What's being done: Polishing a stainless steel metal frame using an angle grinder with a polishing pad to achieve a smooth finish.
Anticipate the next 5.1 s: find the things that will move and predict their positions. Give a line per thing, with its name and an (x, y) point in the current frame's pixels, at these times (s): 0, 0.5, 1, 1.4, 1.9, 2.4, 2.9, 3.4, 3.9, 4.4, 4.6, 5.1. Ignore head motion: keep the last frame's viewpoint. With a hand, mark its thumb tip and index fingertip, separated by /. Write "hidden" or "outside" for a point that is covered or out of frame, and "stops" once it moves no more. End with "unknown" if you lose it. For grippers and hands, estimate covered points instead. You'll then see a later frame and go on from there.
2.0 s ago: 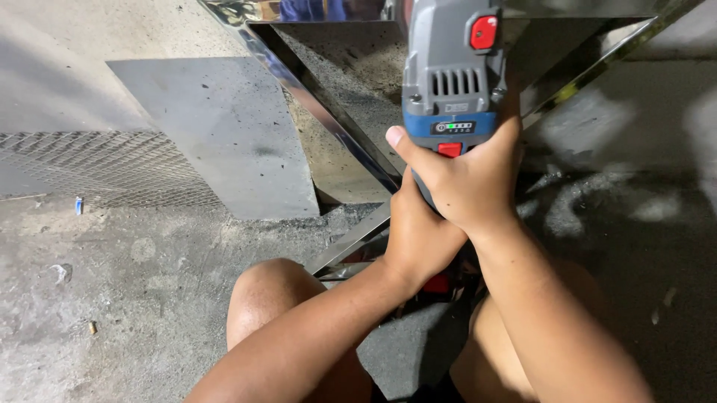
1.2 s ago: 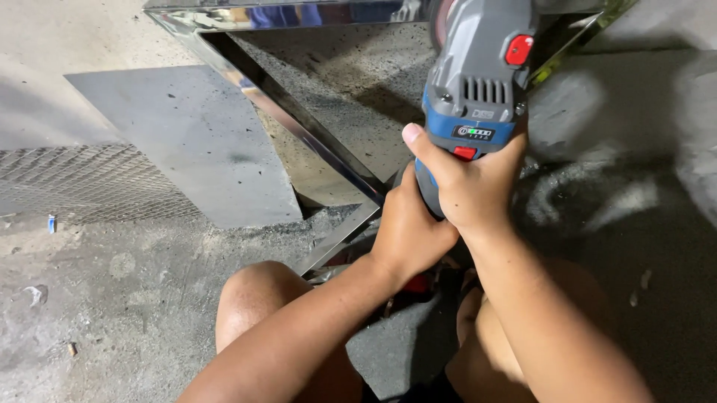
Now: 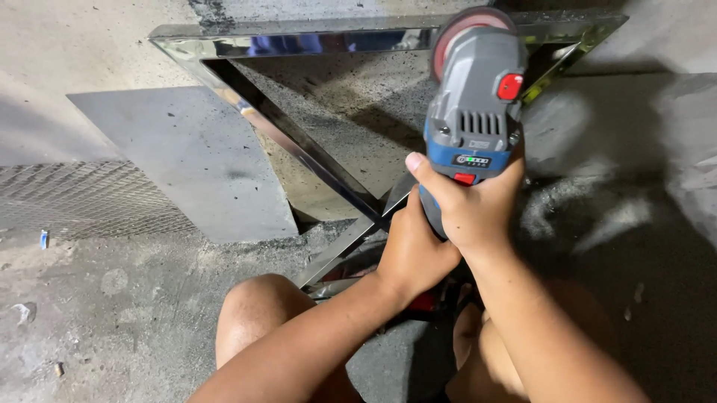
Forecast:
grey and blue cordless angle grinder: (469, 160) (460, 166) (467, 154) (471, 157) (427, 162) (419, 162) (404, 166) (426, 160) (398, 159) (422, 155) (408, 154) (401, 155)
left hand: (470, 226)/(439, 194) (476, 224)/(441, 191) (472, 222)/(441, 189) (464, 228)/(436, 189) (443, 234)/(417, 192) (438, 234)/(410, 191) (433, 234)/(401, 193) (437, 238)/(408, 197) (429, 228)/(400, 187) (433, 233)/(407, 189) (433, 226)/(402, 184) (430, 225)/(399, 187)
right hand: (421, 162)/(462, 121) (403, 165)/(472, 113) (409, 154)/(473, 106) (424, 153)/(471, 118) (379, 162)/(426, 110) (370, 165)/(425, 115) (359, 171)/(410, 117) (379, 162)/(433, 119) (354, 167)/(385, 124) (373, 161)/(417, 114) (363, 160)/(400, 115) (357, 164)/(390, 116)

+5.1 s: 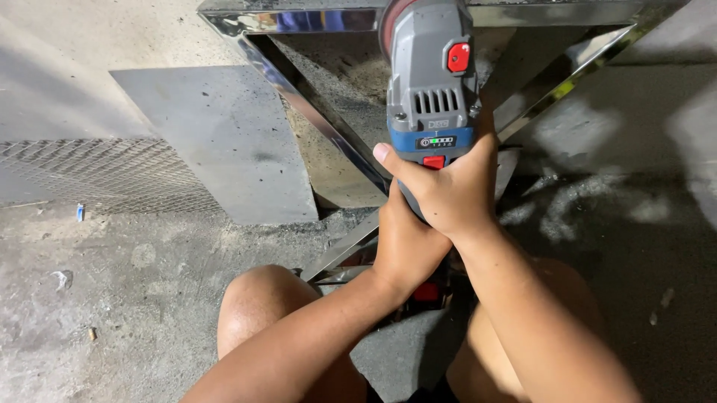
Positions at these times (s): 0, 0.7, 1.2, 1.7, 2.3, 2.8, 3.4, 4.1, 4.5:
grey and blue cordless angle grinder: (434, 142) (473, 144) (454, 140) (508, 129) (539, 122) (511, 148) (500, 150) (489, 150) (478, 148)
left hand: (458, 215)/(427, 175) (478, 217)/(441, 182) (469, 217)/(441, 175) (473, 217)/(455, 169) (490, 242)/(465, 182) (487, 255)/(468, 189) (486, 247)/(463, 191) (472, 249)/(457, 191) (473, 247)/(452, 183)
right hand: (389, 149)/(426, 101) (415, 142)/(482, 96) (406, 145)/(457, 93) (455, 127)/(489, 97) (483, 131)/(511, 100) (465, 158)/(535, 94) (451, 151)/(527, 97) (441, 159)/(470, 107) (432, 154)/(466, 113)

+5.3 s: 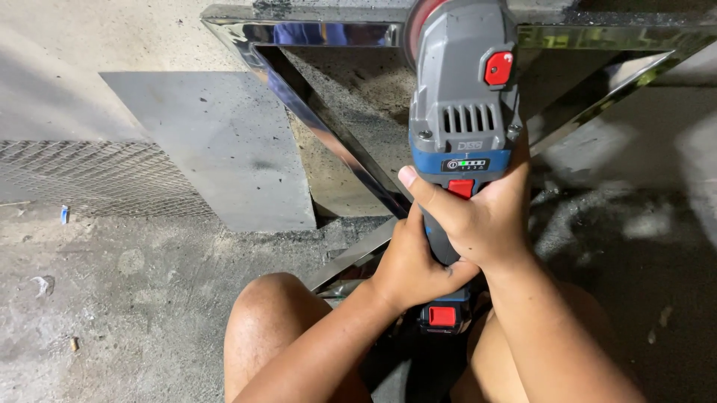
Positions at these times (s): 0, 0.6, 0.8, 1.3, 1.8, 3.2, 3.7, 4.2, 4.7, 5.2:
grey and blue cordless angle grinder: (464, 165) (495, 166) (503, 166) (478, 163) (459, 165) (482, 167) (458, 163) (465, 167) (506, 169) (498, 167)
left hand: (471, 258)/(443, 205) (477, 264)/(460, 199) (482, 268)/(466, 202) (476, 261)/(453, 201) (467, 259)/(438, 204) (475, 266)/(455, 204) (467, 260)/(439, 201) (474, 262)/(445, 208) (490, 269)/(471, 208) (484, 269)/(466, 207)
right hand: (417, 174)/(455, 114) (449, 172)/(485, 129) (454, 169)/(498, 125) (431, 171)/(478, 121) (413, 175)/(457, 116) (437, 173)/(477, 132) (415, 176)/(453, 117) (420, 180)/(465, 116) (461, 179)/(501, 135) (454, 176)/(495, 135)

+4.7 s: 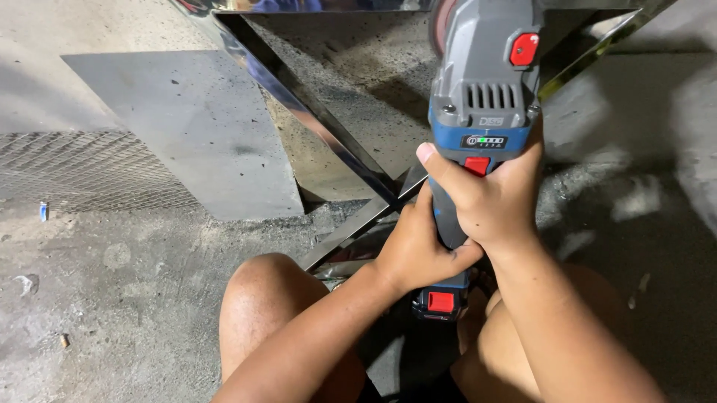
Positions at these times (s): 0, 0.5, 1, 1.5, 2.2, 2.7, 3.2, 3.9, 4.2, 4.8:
grey and blue cordless angle grinder: (482, 141) (474, 140) (440, 139) (435, 146) (489, 141) (448, 140) (512, 129) (536, 133) (526, 137) (490, 134)
left hand: (471, 244)/(450, 184) (466, 244)/(446, 183) (453, 235)/(421, 178) (455, 238)/(422, 186) (469, 243)/(448, 188) (457, 236)/(431, 180) (481, 234)/(455, 180) (493, 232)/(470, 179) (489, 236)/(469, 178) (479, 232)/(460, 173)
right hand: (436, 152)/(473, 104) (428, 150)/(466, 105) (392, 153)/(432, 93) (390, 159)/(433, 88) (442, 147)/(496, 102) (398, 154)/(448, 87) (456, 137)/(488, 93) (479, 135)/(520, 94) (474, 136)/(527, 93) (443, 136)/(506, 85)

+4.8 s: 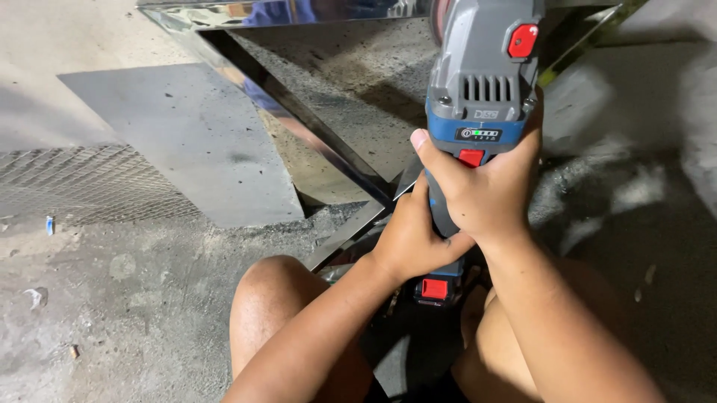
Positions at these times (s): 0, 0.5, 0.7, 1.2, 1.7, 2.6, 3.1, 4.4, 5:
grey and blue cordless angle grinder: (476, 134) (418, 136) (408, 141) (448, 145) (441, 139) (429, 143) (459, 143) (538, 173) (492, 164)
left hand: (470, 232)/(450, 173) (446, 227)/(419, 178) (442, 223)/(417, 182) (451, 232)/(430, 180) (445, 230)/(420, 177) (440, 229)/(415, 181) (447, 233)/(424, 179) (493, 247)/(473, 202) (476, 255)/(448, 205)
right hand: (428, 137)/(487, 85) (372, 146)/(430, 85) (361, 154)/(411, 73) (400, 150)/(466, 83) (395, 146)/(448, 95) (382, 153)/(432, 83) (411, 146)/(461, 99) (489, 164)/(552, 125) (447, 169)/(495, 135)

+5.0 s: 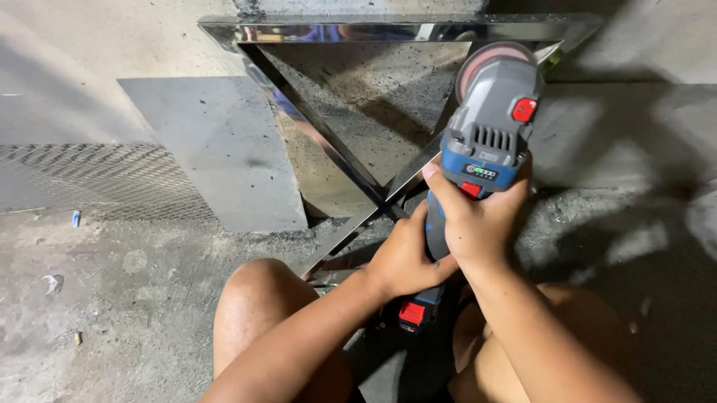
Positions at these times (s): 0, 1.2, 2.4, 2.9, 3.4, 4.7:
grey and blue cordless angle grinder: (477, 172) (468, 155) (444, 150) (442, 151) (449, 150) (448, 142)
left hand: (461, 256)/(440, 210) (457, 248)/(431, 204) (446, 225)/(428, 182) (437, 227)/(421, 180) (439, 226)/(421, 177) (442, 221)/(423, 174)
right hand: (435, 173)/(478, 144) (419, 157)/(450, 139) (398, 149)/(445, 91) (396, 147)/(435, 103) (402, 147)/(440, 103) (401, 144)/(435, 98)

